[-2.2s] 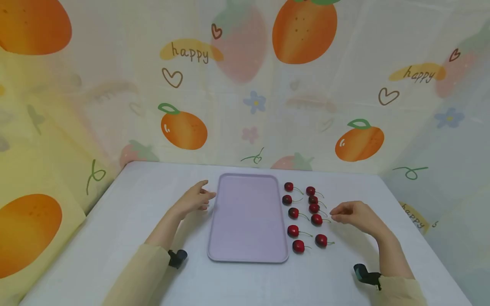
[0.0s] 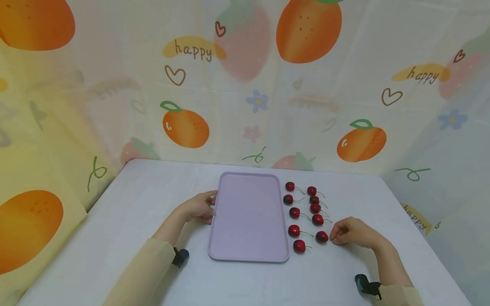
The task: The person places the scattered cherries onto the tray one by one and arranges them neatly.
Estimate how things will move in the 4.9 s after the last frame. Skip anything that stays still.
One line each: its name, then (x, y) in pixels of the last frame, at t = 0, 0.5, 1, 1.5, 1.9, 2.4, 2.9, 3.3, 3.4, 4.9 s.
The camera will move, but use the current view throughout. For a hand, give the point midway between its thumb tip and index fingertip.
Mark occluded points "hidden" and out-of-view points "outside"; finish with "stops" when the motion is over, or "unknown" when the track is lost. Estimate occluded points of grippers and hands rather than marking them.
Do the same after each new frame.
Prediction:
red cherry with stem: (322, 237) (318, 229) (308, 215) (295, 202) (284, 195) (269, 189) (255, 185) (243, 182) (242, 182) (230, 182)
right hand: (325, 239) (322, 232) (314, 218) (301, 205) (290, 197) (275, 191) (261, 187) (249, 185) (248, 185) (236, 186)

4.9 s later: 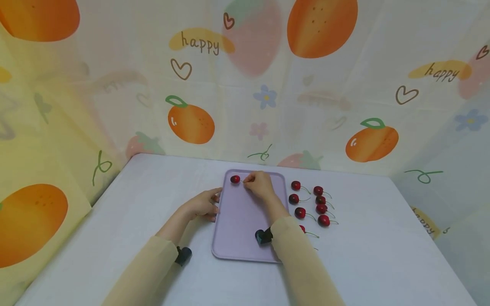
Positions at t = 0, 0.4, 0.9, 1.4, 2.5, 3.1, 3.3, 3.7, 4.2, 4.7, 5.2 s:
right hand: (241, 183) (241, 184) (241, 183) (241, 183) (261, 170) (306, 178) (312, 185) (324, 196) (327, 212) (328, 221) (327, 223)

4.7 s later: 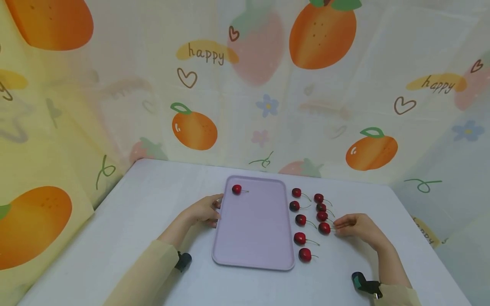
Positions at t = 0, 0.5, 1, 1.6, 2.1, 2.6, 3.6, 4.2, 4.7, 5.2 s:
red cherry with stem: (324, 228) (324, 228) (324, 228) (324, 227) (322, 224) (321, 219) (303, 201) (287, 199) (276, 192) (261, 190)
right hand: (328, 227) (327, 229) (327, 229) (328, 230) (326, 227) (325, 222) (310, 203) (294, 200) (282, 194) (267, 193)

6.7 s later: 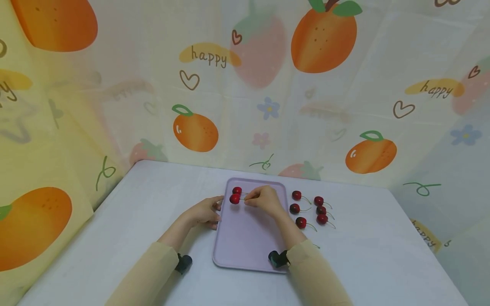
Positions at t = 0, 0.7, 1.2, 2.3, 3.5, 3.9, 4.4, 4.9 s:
right hand: (241, 200) (241, 203) (242, 203) (241, 204) (243, 200) (247, 194) (266, 187) (288, 188)

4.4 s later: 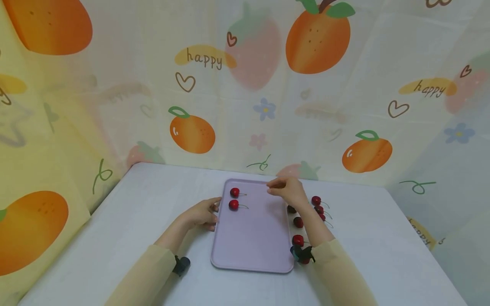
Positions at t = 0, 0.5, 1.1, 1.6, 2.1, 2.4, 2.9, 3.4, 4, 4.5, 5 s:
right hand: (263, 187) (285, 188) (310, 195) (321, 204) (323, 213) (323, 219) stops

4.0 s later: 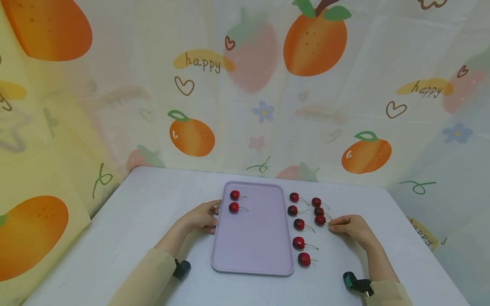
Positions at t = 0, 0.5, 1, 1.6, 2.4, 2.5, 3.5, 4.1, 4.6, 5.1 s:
red cherry with stem: (320, 220) (320, 220) (319, 220) (315, 217) (306, 210) (305, 209) (281, 204) (264, 207) (252, 211) (241, 213)
right hand: (324, 225) (324, 225) (323, 225) (320, 221) (310, 212) (309, 212) (288, 205) (271, 207) (258, 211) (248, 214)

